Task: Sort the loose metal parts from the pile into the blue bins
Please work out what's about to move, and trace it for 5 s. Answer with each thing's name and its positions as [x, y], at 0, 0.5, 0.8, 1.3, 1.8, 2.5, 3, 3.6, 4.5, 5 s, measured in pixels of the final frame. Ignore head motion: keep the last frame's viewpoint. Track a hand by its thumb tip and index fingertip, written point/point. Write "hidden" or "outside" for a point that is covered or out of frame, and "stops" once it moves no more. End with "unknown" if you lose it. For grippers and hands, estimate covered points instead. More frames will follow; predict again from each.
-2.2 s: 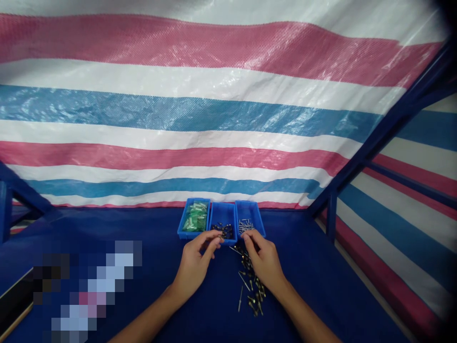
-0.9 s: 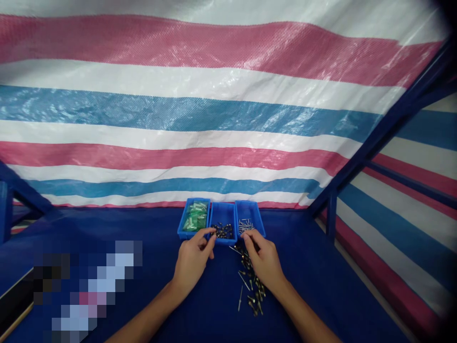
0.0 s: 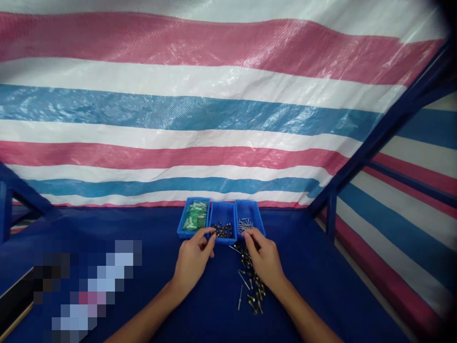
left hand: [215, 235]/[216, 231] [215, 236]/[216, 232] [215, 236]/[216, 232] [215, 236]/[216, 232] [215, 235]/[215, 232] [229, 264]/[231, 263] [227, 258]/[230, 257] [227, 257]/[229, 254] [235, 269]/[229, 264] [233, 262]/[231, 262]
right hand: [247, 234]/[242, 236] [247, 234]/[241, 237] [247, 234]/[241, 237] [247, 235]/[241, 238] [247, 235]/[242, 238] [240, 243]/[239, 249] [239, 248]/[237, 249] [238, 251]/[237, 252] [229, 253]/[233, 256] [230, 256]/[233, 256]

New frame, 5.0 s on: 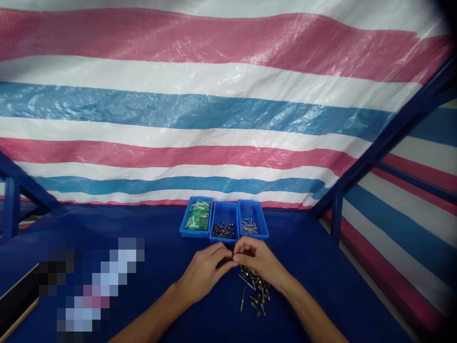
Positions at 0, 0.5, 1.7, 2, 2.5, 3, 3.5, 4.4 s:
long thin silver pin: [237, 250] [237, 250] [237, 250] [237, 250] [235, 254] [233, 255] [232, 248] [250, 283]
left hand: [236, 262]/[233, 262] [228, 253]/[230, 253] [216, 234]/[216, 233] [226, 248]/[228, 245] [234, 266]/[240, 251] [230, 256]/[229, 259] [228, 251]/[231, 250] [242, 273]/[245, 262]
right hand: [233, 256]/[236, 256] [239, 242]/[238, 250] [256, 235]/[259, 249] [254, 234]/[257, 248] [252, 234]/[254, 248] [250, 236]/[252, 249] [240, 249]/[231, 249] [256, 232]/[253, 231]

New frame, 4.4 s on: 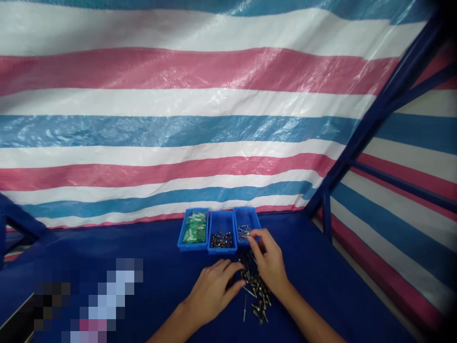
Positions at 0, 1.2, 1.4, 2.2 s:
long thin silver pin: [249, 292] [243, 290] [245, 294] [242, 286]
left hand: [242, 282]/[244, 271] [246, 301]/[250, 280] [245, 309]/[246, 281] [233, 272]/[236, 272]

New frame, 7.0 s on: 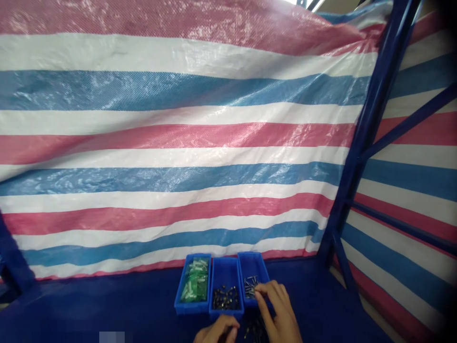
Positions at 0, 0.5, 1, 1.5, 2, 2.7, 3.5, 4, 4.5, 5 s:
right hand: [260, 296]/[256, 294] [259, 294]/[256, 295] [259, 294]/[257, 294] [260, 294]/[259, 303] [261, 293]/[259, 294] [264, 293]/[261, 296] [267, 295]/[263, 293] [258, 303]/[253, 300] [258, 302]/[254, 302] [252, 307]/[246, 308]

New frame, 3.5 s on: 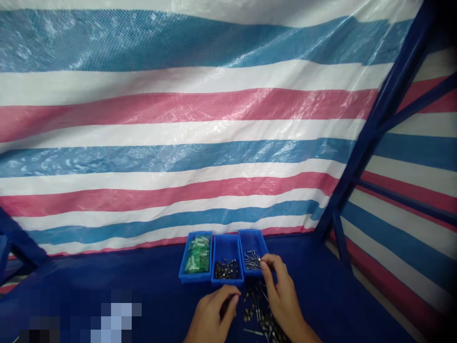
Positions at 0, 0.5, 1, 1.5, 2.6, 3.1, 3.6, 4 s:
left hand: [237, 297]/[241, 298] [237, 299]/[239, 283] [238, 300]/[242, 279] [242, 303]/[245, 305] [240, 311]/[242, 309] [234, 293]/[236, 288] [236, 297]/[238, 296] [235, 295]/[237, 293]
right hand: [265, 266]/[261, 265] [257, 273]/[252, 271] [257, 272]/[253, 273] [251, 277]/[246, 277] [254, 274]/[247, 271] [245, 287]/[240, 287] [241, 292]/[241, 297] [243, 290]/[241, 295]

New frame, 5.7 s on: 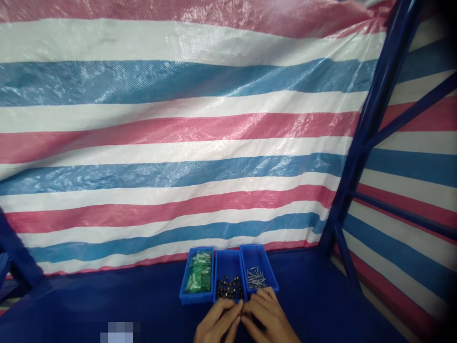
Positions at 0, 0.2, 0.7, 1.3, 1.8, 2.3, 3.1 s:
small dark metal fastener: [241, 307] [242, 311] [240, 312] [240, 312] [244, 298] hidden hidden
left hand: [239, 322]/[247, 306] [237, 320]/[242, 309] [238, 317]/[240, 314] [237, 318]/[238, 319] [240, 321]/[240, 314] [244, 342]/[243, 340] outside
right hand: [245, 312]/[247, 321] [246, 313]/[246, 320] [245, 314]/[245, 319] [245, 313]/[244, 317] [252, 302]/[247, 302] [260, 293]/[254, 291] [250, 298]/[246, 295]

